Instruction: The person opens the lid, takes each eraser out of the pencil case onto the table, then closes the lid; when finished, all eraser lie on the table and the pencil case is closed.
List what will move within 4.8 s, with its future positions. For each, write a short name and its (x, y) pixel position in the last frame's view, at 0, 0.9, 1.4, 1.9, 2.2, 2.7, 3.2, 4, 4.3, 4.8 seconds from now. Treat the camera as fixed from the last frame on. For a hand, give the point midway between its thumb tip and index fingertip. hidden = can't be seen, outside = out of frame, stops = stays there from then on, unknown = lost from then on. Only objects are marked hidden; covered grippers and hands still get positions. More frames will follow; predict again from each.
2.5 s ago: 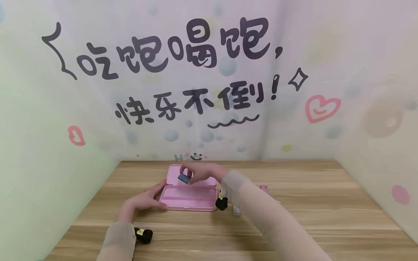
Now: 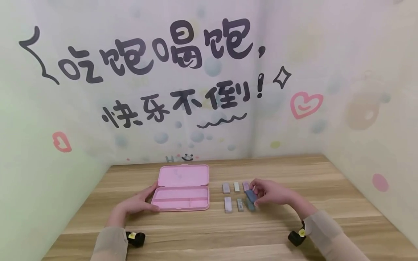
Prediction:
dark blue eraser: (251, 196) (261, 201) stops
right hand: (251, 197) (260, 202) (260, 202) (260, 203) (260, 202) (237, 182) (211, 168) (206, 166) (206, 165) (204, 168)

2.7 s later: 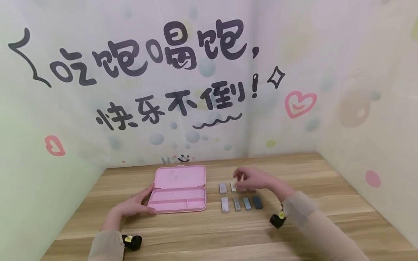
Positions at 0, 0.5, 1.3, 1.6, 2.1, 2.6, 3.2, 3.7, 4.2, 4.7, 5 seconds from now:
pink pencil case with hinged lid: (179, 190) (179, 190) (179, 189) (179, 188) (177, 190) (176, 196) (174, 199) stops
right hand: (234, 181) (208, 168) (202, 167) (202, 166) (200, 169) (200, 182) (196, 197) (196, 201) stops

